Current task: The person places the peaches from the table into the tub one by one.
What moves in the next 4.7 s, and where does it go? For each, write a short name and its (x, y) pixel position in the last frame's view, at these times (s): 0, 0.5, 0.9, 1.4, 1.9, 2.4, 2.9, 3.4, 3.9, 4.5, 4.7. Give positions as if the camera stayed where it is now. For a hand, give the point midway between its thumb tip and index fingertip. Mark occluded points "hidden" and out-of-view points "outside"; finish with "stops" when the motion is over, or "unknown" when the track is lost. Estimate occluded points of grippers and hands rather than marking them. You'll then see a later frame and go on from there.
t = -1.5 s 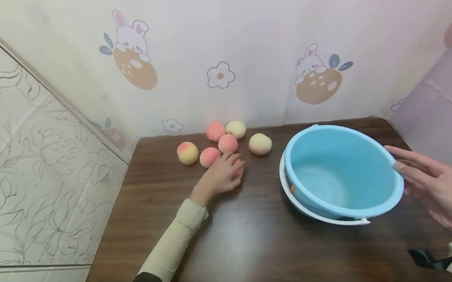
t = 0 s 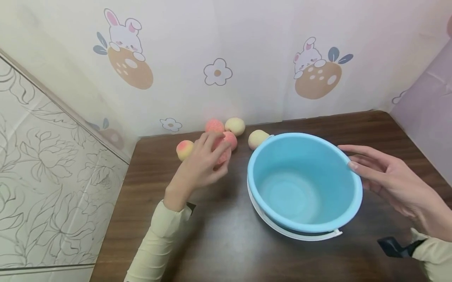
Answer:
pink peach: (220, 153) (232, 148) (251, 151) (273, 162) (284, 173) (286, 180) (278, 184) (270, 193) (269, 193) (266, 186) (266, 186)
left hand: (233, 152) (244, 151) (264, 154) (284, 167) (293, 179) (298, 188) (289, 193) (283, 203) (282, 204) (296, 187) (293, 178)
right hand: (355, 158) (349, 160) (348, 159) (349, 159) (349, 159) (349, 159) (349, 158) (346, 158) stops

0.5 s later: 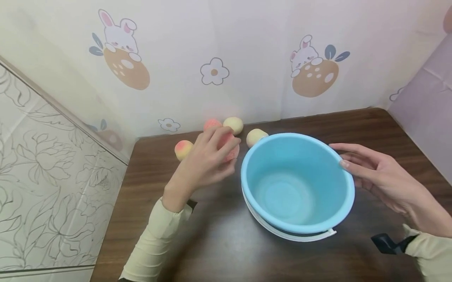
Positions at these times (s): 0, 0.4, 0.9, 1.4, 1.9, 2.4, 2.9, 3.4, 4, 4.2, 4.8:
pink peach: (227, 147) (244, 151) (267, 161) (278, 172) (282, 179) (274, 183) (266, 192) (265, 192) (262, 185) stops
left hand: (241, 150) (260, 153) (281, 166) (290, 178) (295, 187) (287, 192) (281, 202) (280, 202) (294, 186) (290, 176) (256, 159)
right hand: (346, 158) (346, 157) (346, 157) (346, 157) (346, 157) (346, 156) (343, 156) (342, 155) (342, 154) (342, 154) (339, 150)

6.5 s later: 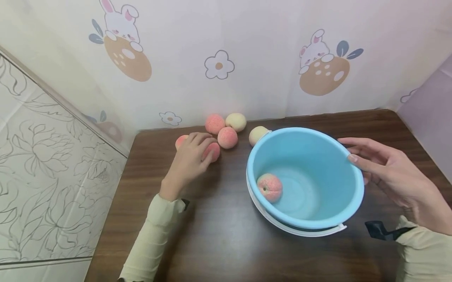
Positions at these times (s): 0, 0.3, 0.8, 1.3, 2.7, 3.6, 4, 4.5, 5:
pink peach: (210, 152) (210, 152) (211, 150) (211, 150) (217, 140) (260, 144) (283, 153) (286, 159) (288, 161)
left hand: (221, 147) (222, 143) (223, 145) (224, 147) (232, 137) (278, 139) (301, 155) (304, 167) (301, 171)

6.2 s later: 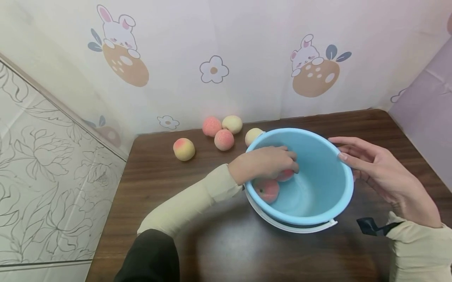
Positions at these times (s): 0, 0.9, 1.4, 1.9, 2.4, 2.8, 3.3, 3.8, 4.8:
left hand: (298, 175) (295, 177) (293, 181) (291, 179) (298, 178) (299, 168) (285, 144) (266, 132) (243, 132)

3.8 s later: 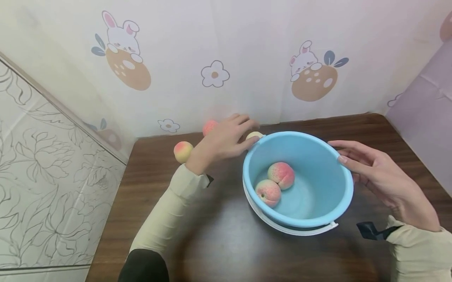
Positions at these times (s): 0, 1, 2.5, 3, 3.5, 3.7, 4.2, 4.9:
pink peach: hidden hidden (227, 144) (228, 148) (228, 150) (228, 150) (231, 143) (240, 134)
left hand: (266, 135) (243, 135) (240, 144) (242, 149) (243, 150) (243, 150) (246, 143) (257, 135)

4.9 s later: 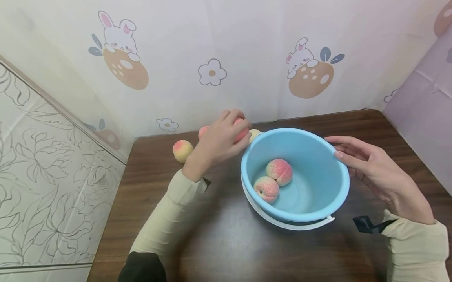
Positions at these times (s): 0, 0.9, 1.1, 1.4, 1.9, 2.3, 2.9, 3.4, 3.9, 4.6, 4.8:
pink peach: (238, 131) (271, 147) (276, 155) (277, 165) (273, 166) (271, 166) (271, 166) (270, 166) (270, 166) (266, 163) (266, 163)
left hand: (255, 132) (292, 151) (297, 163) (295, 173) (290, 177) (287, 177) (286, 178) (287, 177) (291, 173) (279, 143) unknown

